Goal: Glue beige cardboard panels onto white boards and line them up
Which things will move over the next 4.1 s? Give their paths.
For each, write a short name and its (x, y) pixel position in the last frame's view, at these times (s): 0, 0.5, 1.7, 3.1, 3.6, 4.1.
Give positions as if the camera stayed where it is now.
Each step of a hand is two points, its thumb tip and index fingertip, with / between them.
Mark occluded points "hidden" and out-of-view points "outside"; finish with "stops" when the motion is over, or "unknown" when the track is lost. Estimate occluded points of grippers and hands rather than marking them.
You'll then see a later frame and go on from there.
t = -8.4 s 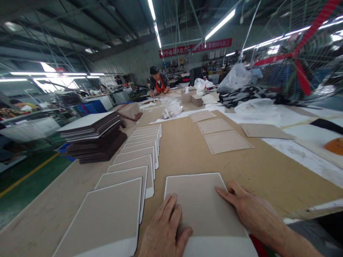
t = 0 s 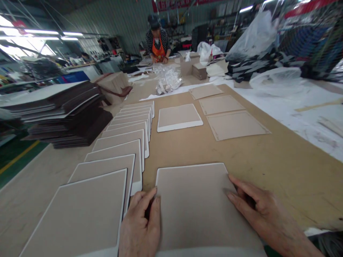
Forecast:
beige cardboard panel: (199, 207) (199, 206) (198, 201) (187, 127) (182, 124) (177, 122)
white board: (199, 214) (199, 214) (201, 215) (188, 133) (183, 129) (179, 125)
left hand: (158, 198)/(158, 190) (158, 198)/(157, 190) (177, 220)/(179, 200) unknown
right hand: (230, 192)/(225, 179) (229, 192)/(224, 179) (236, 200)/(212, 187) (204, 108)/(206, 104) unknown

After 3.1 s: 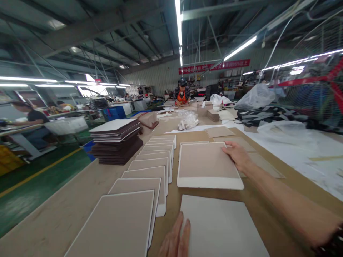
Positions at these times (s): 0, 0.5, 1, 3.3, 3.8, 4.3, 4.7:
beige cardboard panel: (206, 160) (202, 157) (198, 154) stops
beige cardboard panel: (264, 167) (264, 167) (264, 167) (265, 166) (264, 167) (263, 168) (272, 167)
white board: (207, 166) (203, 162) (199, 158) stops

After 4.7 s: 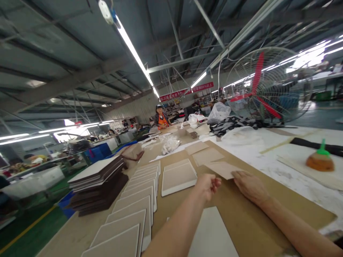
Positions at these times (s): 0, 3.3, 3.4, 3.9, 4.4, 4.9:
beige cardboard panel: (225, 170) hidden hidden hidden outside (194, 244)

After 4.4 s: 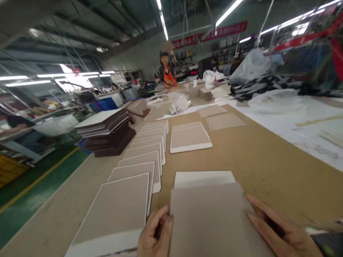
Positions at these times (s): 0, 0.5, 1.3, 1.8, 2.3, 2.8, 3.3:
beige cardboard panel: (214, 223) (211, 210) (209, 203) (208, 201) (208, 204) (209, 202) (210, 202)
white board: (204, 178) (204, 178) (204, 178) (204, 178) (204, 178) (212, 214) (213, 215)
right hand: (252, 217)/(245, 200) (239, 193)/(236, 185) (236, 191)/(233, 183) (234, 189)/(232, 183) (234, 191)/(232, 184) (230, 200)/(211, 189) (231, 176)/(231, 178)

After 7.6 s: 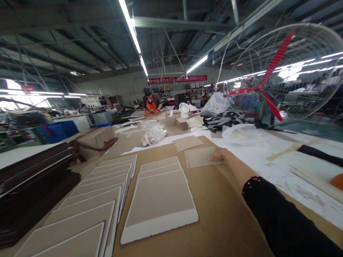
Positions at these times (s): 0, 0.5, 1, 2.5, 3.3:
beige cardboard panel: hidden (205, 153) (288, 176) outside outside

